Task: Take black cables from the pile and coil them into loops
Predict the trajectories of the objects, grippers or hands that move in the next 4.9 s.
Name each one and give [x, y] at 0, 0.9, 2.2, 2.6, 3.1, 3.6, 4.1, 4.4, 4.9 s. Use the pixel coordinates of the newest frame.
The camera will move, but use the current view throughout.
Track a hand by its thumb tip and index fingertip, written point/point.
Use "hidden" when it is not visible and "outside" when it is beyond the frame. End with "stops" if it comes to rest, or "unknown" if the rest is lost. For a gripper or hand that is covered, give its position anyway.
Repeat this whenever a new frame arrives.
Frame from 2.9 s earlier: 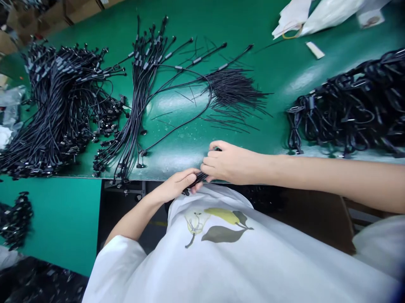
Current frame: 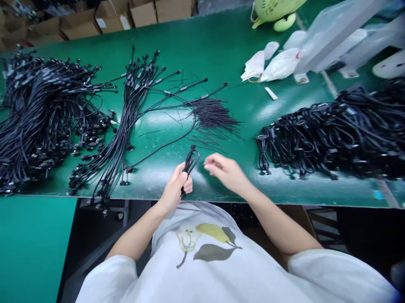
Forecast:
black cable with plugs: [189, 165] [185, 172] [171, 161] [173, 166] [169, 164] [157, 147] [195, 168] [201, 167] [176, 160]
left hand: [188, 171]/[191, 166] [184, 184]/[181, 165] [167, 161]/[173, 156] [171, 164]/[176, 160] [168, 164]/[174, 156] [137, 158]/[140, 159] [148, 184]/[153, 177] [135, 180]/[142, 181] [113, 185]/[126, 195]
right hand: [208, 163]/[208, 164] [184, 184]/[186, 182] [178, 159]/[182, 162] [193, 147]/[194, 149] [179, 156]/[180, 157] [209, 141]/[207, 145] [278, 151]/[276, 156] [287, 158]/[295, 151] [173, 158]/[167, 154]

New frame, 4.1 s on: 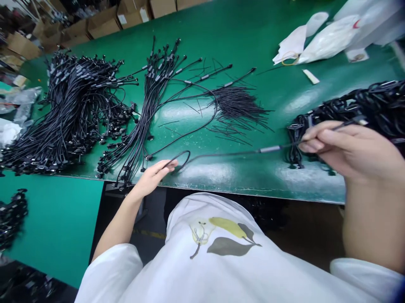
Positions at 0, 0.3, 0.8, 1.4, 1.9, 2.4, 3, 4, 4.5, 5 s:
black cable with plugs: [218, 155] [225, 154] [200, 145] [194, 180] [161, 147] [192, 161] [196, 163] [209, 179] [215, 172] [221, 171]
left hand: [169, 169]/[173, 163] [158, 164]/[164, 166] [143, 163]/[154, 172] [178, 170]/[183, 163] [135, 153]/[145, 143] [192, 172]/[195, 182] [189, 160]/[194, 176] [208, 173]/[219, 183] [217, 173]/[217, 186] [222, 174]/[222, 183]
right hand: [322, 136]/[317, 144] [331, 149]/[342, 142] [195, 145]/[188, 141] [205, 179]/[208, 181] [223, 155]/[215, 151] [197, 163]/[197, 150] [205, 140]/[205, 151] [202, 145]/[200, 156] [207, 155]/[204, 150] [221, 151]/[218, 157]

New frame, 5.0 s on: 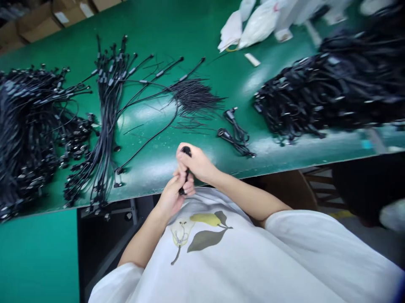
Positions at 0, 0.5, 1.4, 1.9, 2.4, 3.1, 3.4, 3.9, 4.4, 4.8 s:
black cable with plugs: [186, 171] [194, 166] [186, 182] [175, 163] [182, 153] [180, 155] [176, 184] hidden hidden hidden
coiled black cable bundle: [235, 143] [246, 124] hidden hidden hidden hidden hidden hidden hidden hidden
coiled black cable bundle: [237, 126] [241, 114] hidden hidden hidden hidden hidden hidden hidden hidden
left hand: [188, 173]/[192, 180] [194, 170]/[195, 180] [186, 183]/[186, 191] [173, 169]/[177, 177] [176, 162]/[182, 163] [177, 170]/[180, 171] [183, 176]/[180, 182] [179, 170]/[183, 174] [182, 176]/[186, 181] [182, 178]/[187, 185]
right hand: [179, 152]/[181, 156] [241, 128]/[249, 119] [185, 184]/[195, 181] [198, 115]/[193, 115] [183, 144]/[184, 148] [175, 176]/[174, 174] [177, 177]/[184, 175] [179, 170]/[183, 169] [178, 173]/[186, 172] [183, 175]/[188, 174]

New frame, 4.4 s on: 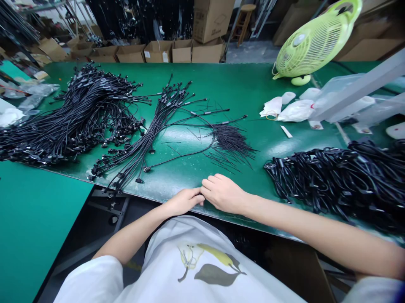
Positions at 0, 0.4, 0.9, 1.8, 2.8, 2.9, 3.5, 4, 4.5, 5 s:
black cable with plugs: hidden hidden hidden hidden [200, 172] [199, 175] [206, 182] [224, 179] [222, 176] [277, 166]
left hand: [203, 198]/[204, 203] [199, 201]/[200, 208] [201, 192]/[200, 196] [197, 187]/[200, 186] [204, 183]/[203, 200] [198, 178]/[197, 194] [211, 181]/[211, 176] [226, 185]/[222, 178] [223, 183]/[220, 190] [165, 167]/[164, 161]
right hand: [202, 193]/[209, 196] [204, 197]/[207, 199] [202, 190]/[208, 193] [202, 180]/[204, 183] [201, 174]/[204, 183] [202, 174]/[204, 183] [207, 183]/[213, 198] [224, 163]/[221, 165] [231, 173]/[226, 168] [276, 165]/[276, 155]

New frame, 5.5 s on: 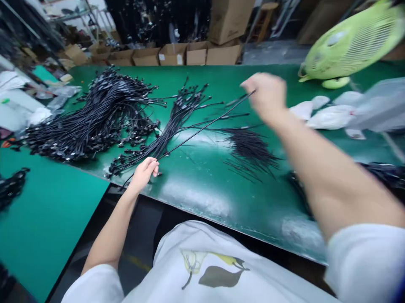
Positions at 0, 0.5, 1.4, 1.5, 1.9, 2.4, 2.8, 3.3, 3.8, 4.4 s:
black cable with plugs: [218, 118] [193, 130] [195, 160] [207, 170] [210, 173] [213, 182] [220, 189] [214, 183] [213, 185] [219, 207]
left hand: [159, 161]/[159, 165] [163, 162]/[165, 161] [192, 163]/[197, 165] [214, 177]/[215, 178] [215, 174]/[217, 188] [220, 191]/[219, 199] [229, 194]/[225, 201] [219, 182]/[226, 190] [221, 189]/[217, 194] [220, 203]/[213, 212]

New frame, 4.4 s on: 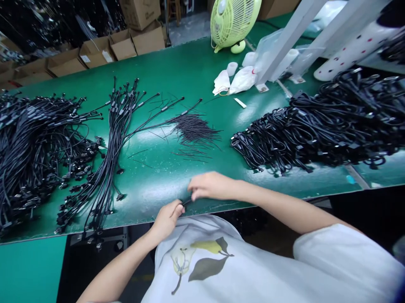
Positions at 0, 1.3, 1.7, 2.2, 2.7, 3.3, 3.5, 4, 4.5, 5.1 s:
black cable with plugs: [186, 201] [178, 185] [174, 192] [159, 172] [159, 197] [168, 190] [172, 186] [177, 182] [181, 189] [164, 182]
left hand: [182, 201]/[181, 210] [179, 190]/[176, 192] [177, 192]/[174, 197] [159, 180]/[160, 174] [156, 185]/[167, 193] [168, 192]/[167, 180] [178, 194]/[166, 177] [179, 190]/[173, 174] [180, 187]/[185, 189] [162, 182]/[169, 177]
right hand: [193, 187]/[195, 186] [177, 194]/[176, 191] [176, 194]/[183, 191] [166, 179]/[168, 182] [165, 195]/[167, 200] [175, 188]/[174, 191] [176, 188]/[178, 193] [177, 179]/[176, 167] [179, 170]/[175, 160] [168, 195]/[160, 183]

